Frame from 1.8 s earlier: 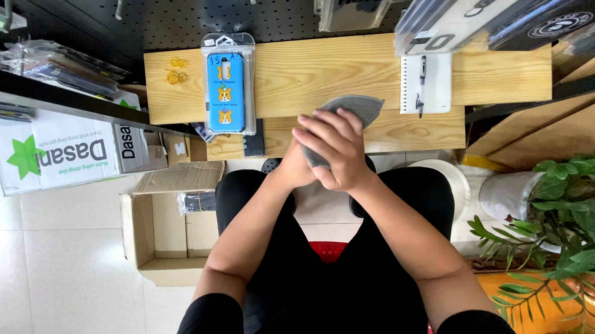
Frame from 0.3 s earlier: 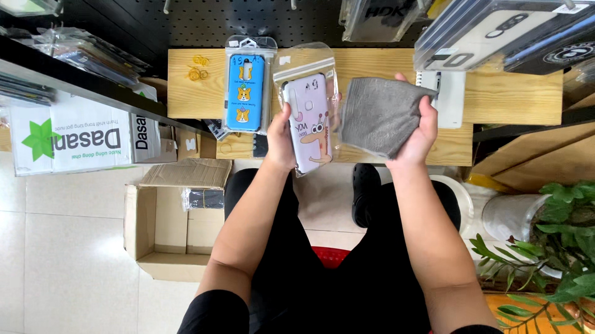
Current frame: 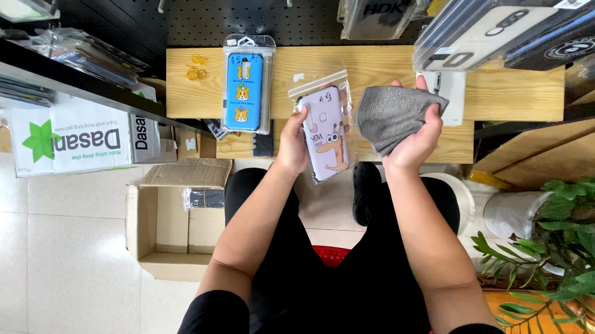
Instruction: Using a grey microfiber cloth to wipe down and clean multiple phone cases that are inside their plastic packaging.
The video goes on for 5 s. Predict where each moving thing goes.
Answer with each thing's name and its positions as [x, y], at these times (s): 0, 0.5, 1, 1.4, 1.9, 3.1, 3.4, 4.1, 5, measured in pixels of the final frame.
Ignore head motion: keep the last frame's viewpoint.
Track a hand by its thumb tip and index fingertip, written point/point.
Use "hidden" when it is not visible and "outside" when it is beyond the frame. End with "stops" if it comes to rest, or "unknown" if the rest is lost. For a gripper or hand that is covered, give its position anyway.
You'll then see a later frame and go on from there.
grey microfiber cloth: [392, 116] [376, 117] [350, 96] [303, 138] [364, 101] [329, 108] [343, 101] stops
bagged pink giraffe phone case: [324, 130] [302, 117] [327, 141] [273, 94] [278, 100] [247, 102] [246, 90] [249, 97] [289, 86]
stack of packaged phone cases: [245, 88] [245, 88] [245, 88] [245, 88] [245, 88] [245, 88] [245, 88] [231, 96] [262, 70]
left hand: [306, 96]/[338, 95] [279, 83]/[311, 81] [311, 102]/[341, 103] [228, 78]/[270, 60] [232, 75]/[264, 65] [235, 81]/[234, 75] [240, 68]/[224, 60] [249, 96]/[229, 92] [289, 96]/[257, 51]
right hand: [434, 107]/[418, 79] [415, 101]/[403, 93] [336, 134]/[327, 98] [302, 173]/[283, 156] [395, 81]/[391, 79] [357, 93]/[365, 72] [350, 97]/[353, 79] [270, 105]/[280, 98] [295, 98]/[307, 65]

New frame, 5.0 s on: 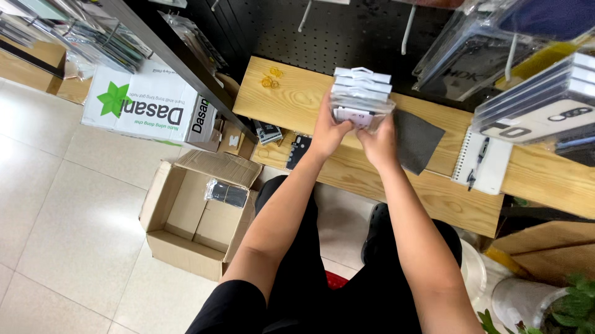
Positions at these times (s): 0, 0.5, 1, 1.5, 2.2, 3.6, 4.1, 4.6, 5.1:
bagged pink giraffe phone case: [354, 116] [355, 115] [353, 119] [350, 119] [349, 117] [362, 139] [364, 137] [363, 139] [362, 142]
stack of packaged phone cases: [360, 96] [358, 98] [365, 101] [367, 104] [370, 102] [405, 139] [424, 132] [438, 134] [441, 135]
left hand: [354, 125]/[338, 80] [362, 125]/[336, 81] [364, 126]/[333, 82] [364, 128]/[334, 84] [366, 126]/[341, 89] [360, 125]/[379, 131] [363, 119]/[383, 126] [360, 125]/[380, 130] [359, 123]/[379, 130]
right hand: [354, 128]/[374, 103] [344, 126]/[362, 100] [349, 129]/[363, 105] [349, 130]/[363, 108] [345, 127]/[364, 108] [384, 162]/[417, 128] [399, 159]/[407, 136] [397, 161]/[397, 143] [385, 163]/[402, 141]

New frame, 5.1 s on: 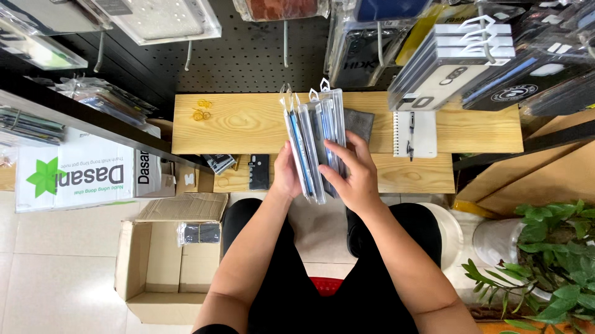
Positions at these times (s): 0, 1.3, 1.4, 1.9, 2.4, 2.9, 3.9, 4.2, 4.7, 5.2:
bagged pink giraffe phone case: [295, 151] [304, 148] [300, 147] [286, 132] [284, 134] [289, 135] [291, 143] [298, 146] [314, 142] [321, 146]
stack of packaged phone cases: [316, 145] [318, 135] [313, 132] [289, 113] [284, 116] [289, 118] [293, 126] [301, 134] [317, 131] [317, 137]
yellow rubber band: hidden hidden hidden hidden hidden hidden hidden hidden [199, 110] [228, 118]
left hand: [288, 134]/[311, 133] [314, 138]/[304, 128] [315, 144]/[302, 133] [306, 137]/[269, 102] [302, 142]/[262, 104] [299, 141]/[265, 106] [302, 148]/[272, 112] [298, 134]/[279, 109] [209, 120]/[204, 118] [227, 120]/[230, 119]
right hand: [320, 165]/[327, 142] [319, 168]/[330, 140] [316, 163]/[339, 122] [298, 136]/[317, 100] [281, 143]/[297, 109] [293, 142]/[302, 115] [295, 153]/[310, 121] [293, 155]/[312, 128] [303, 151]/[323, 124] [316, 153]/[322, 133]

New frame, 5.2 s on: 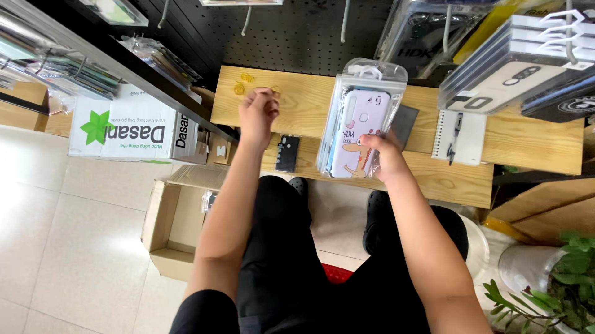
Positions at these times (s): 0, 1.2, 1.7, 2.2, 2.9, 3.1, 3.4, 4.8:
bagged pink giraffe phone case: [361, 133] [383, 135] [388, 140] [372, 152] [369, 161] [368, 162] [365, 161] hidden
stack of packaged phone cases: [358, 123] [370, 127] [373, 131] [363, 141] [357, 150] [355, 151] [353, 151] [331, 132]
yellow rubber band: [271, 93] hidden hidden hidden hidden hidden hidden [355, 122]
left hand: [270, 94]/[272, 94] [328, 115]/[326, 86] [346, 139]/[342, 88] [337, 144]/[335, 87] [330, 140]/[345, 111] [321, 130]/[345, 101] [306, 130]/[338, 95] [367, 162]/[382, 144]
right hand: [355, 139]/[363, 120] [378, 135]/[370, 114] [389, 142]/[378, 116] [369, 164]/[367, 132] [368, 174]/[361, 143] [370, 172]/[364, 143] [367, 170]/[359, 141] [339, 158]/[340, 140]

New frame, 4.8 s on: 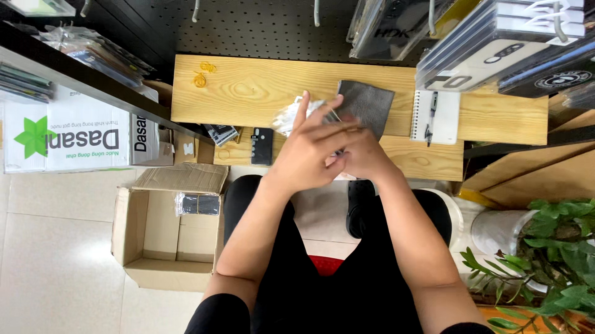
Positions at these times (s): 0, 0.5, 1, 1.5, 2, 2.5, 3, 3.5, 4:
bagged pink giraffe phone case: hidden hidden [314, 159] [303, 154] [301, 154] [320, 142] [341, 127] [322, 109] [316, 107]
stack of packaged phone cases: [307, 125] [322, 148] [316, 149] [308, 138] [306, 139] [325, 107] [346, 111] [322, 92] [316, 89]
yellow rubber band: [333, 114] hidden hidden hidden hidden hidden [347, 120] [327, 100] hidden
left hand: [348, 156]/[364, 137] [335, 131]/[337, 125] [314, 127]/[330, 124] [289, 110]/[298, 89] [284, 109]/[279, 87] [345, 145]/[350, 139] [341, 116]/[333, 100] [319, 103]/[302, 80] [316, 102]/[284, 61]
right hand: [318, 153]/[318, 134] [318, 160]/[329, 142] [311, 165]/[319, 132] [316, 164]/[322, 128] [320, 164]/[321, 131] [331, 141]/[343, 118] [340, 135]/[362, 100] [362, 102]/[361, 97] [330, 108]/[339, 82]

